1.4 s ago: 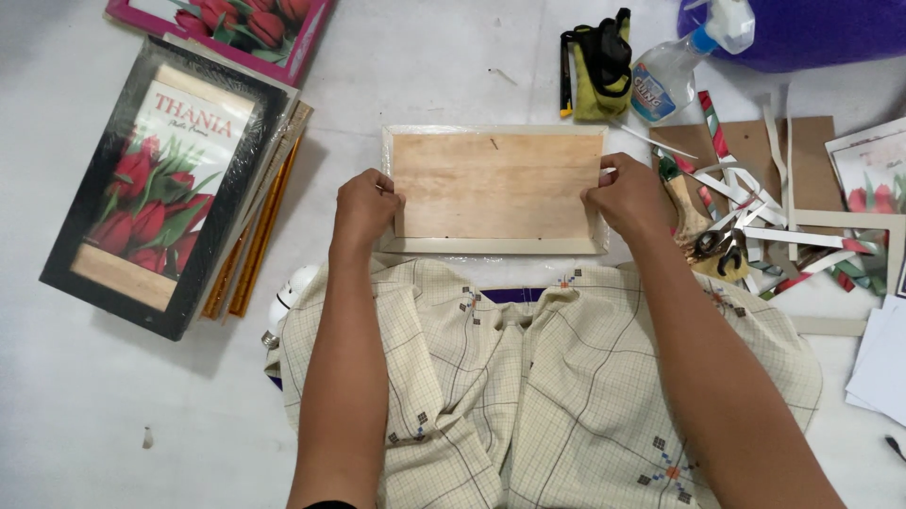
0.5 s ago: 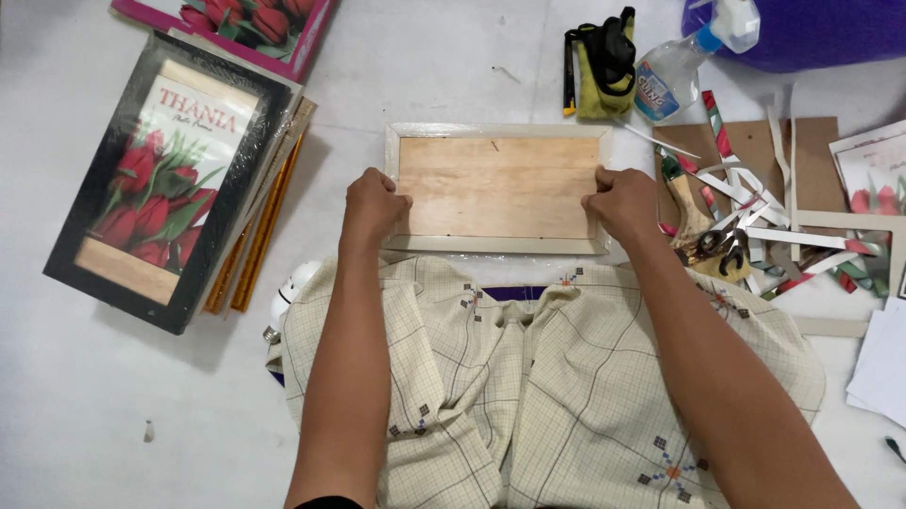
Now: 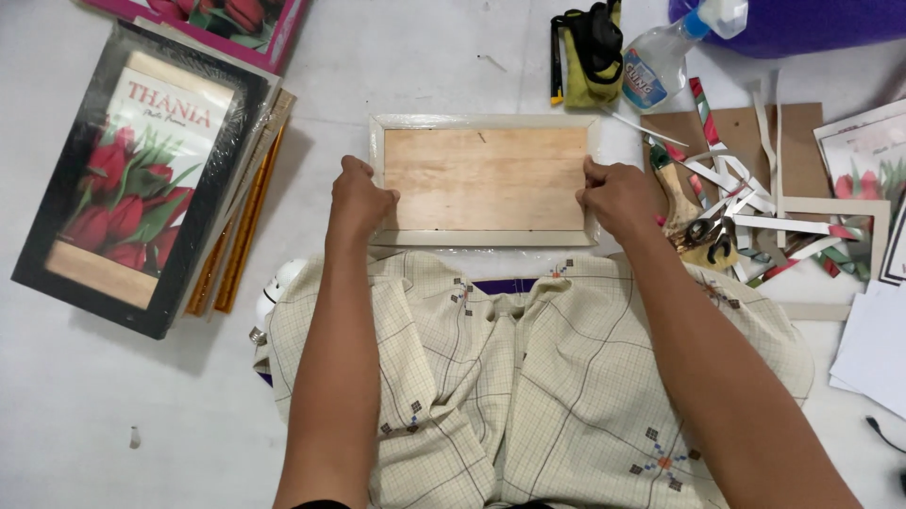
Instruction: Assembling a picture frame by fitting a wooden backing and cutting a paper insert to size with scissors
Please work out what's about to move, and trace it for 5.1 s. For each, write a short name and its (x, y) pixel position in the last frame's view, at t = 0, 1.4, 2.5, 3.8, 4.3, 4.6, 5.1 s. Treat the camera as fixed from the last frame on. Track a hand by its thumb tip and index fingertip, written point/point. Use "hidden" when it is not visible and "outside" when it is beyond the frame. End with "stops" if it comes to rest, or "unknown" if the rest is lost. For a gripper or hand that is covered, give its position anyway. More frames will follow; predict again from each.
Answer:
cream picture frame with wooden backing: (484, 181) (482, 175) (466, 184) stops
left hand: (393, 195)/(366, 177) (584, 196)/(511, 155) (576, 202)/(511, 152) (578, 195)/(508, 153) (587, 199)/(511, 153) (553, 204)/(509, 150) (533, 220)/(507, 135)
right hand: (588, 197)/(580, 173) (593, 178)/(586, 151) (554, 179)/(569, 172) (560, 181)/(568, 173) (578, 175)/(579, 171) (566, 190)/(575, 172) (560, 205)/(582, 164)

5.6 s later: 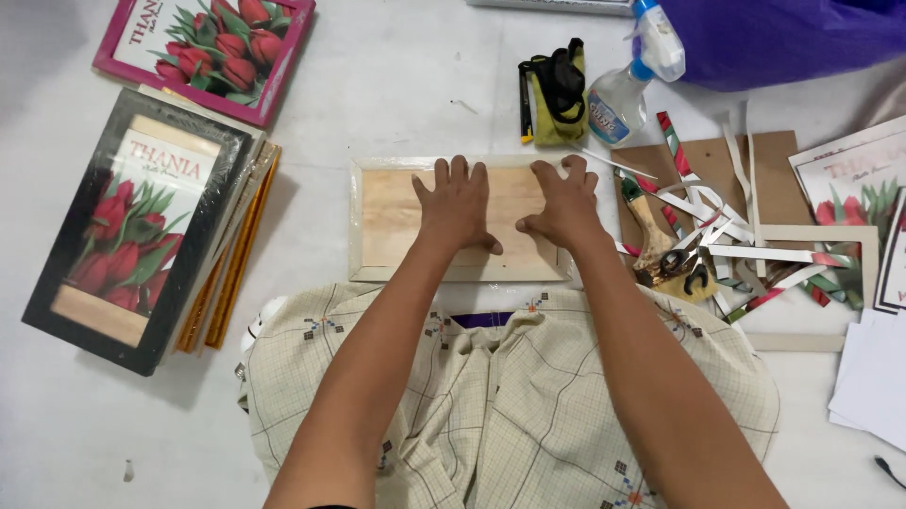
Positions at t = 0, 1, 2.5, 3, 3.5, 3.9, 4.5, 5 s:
left hand: (494, 249)/(477, 176) (405, 243)/(391, 201) (412, 206)/(418, 205) (396, 254)/(360, 208) (385, 244)/(359, 239) (383, 241)/(357, 243) (379, 230)/(364, 233) (378, 239)/(364, 244)
right hand: (520, 226)/(537, 168) (534, 229)/(536, 193) (525, 247)/(529, 210) (535, 251)/(571, 208) (548, 241)/(580, 223) (544, 250)/(578, 234) (543, 247)/(580, 238) (534, 246)/(571, 232)

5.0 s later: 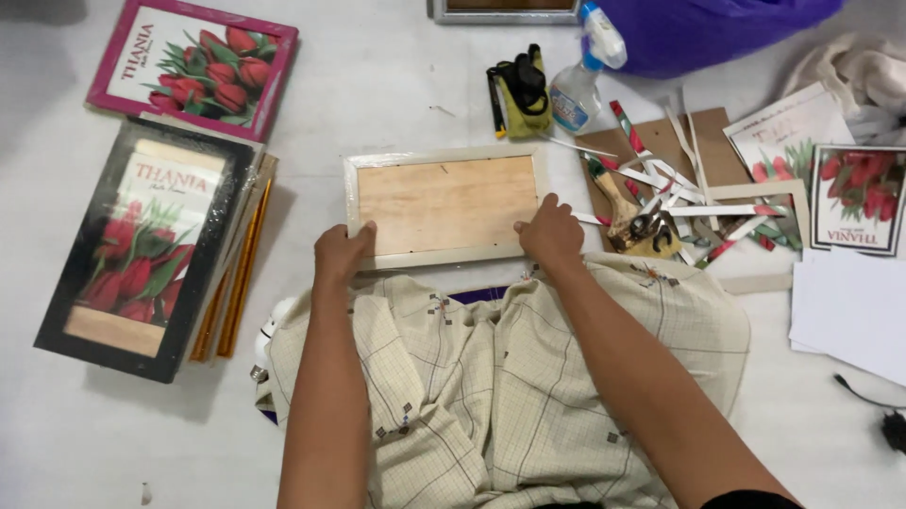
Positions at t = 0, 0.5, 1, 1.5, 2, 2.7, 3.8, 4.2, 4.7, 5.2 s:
cream picture frame with wooden backing: (447, 206) (445, 196) (443, 194) (450, 208) (463, 212) (462, 210) (460, 191) (454, 179) (179, 194) (118, 229)
left hand: (374, 232)/(357, 242) (371, 233)/(353, 224) (365, 243)/(363, 218) (379, 254)/(394, 213) (394, 250)/(340, 183) (375, 221)/(341, 198) (374, 219)/(360, 226) (369, 212)/(354, 225) (136, 298)/(149, 305) (95, 318)/(124, 330)
right hand: (517, 225)/(548, 211) (497, 227)/(497, 198) (480, 227)/(483, 196) (480, 238)/(476, 191) (491, 245)/(482, 182) (491, 242)/(491, 182) (533, 224)/(554, 228) (536, 200)/(566, 193) (451, 219)/(449, 221) (323, 352)/(328, 335)

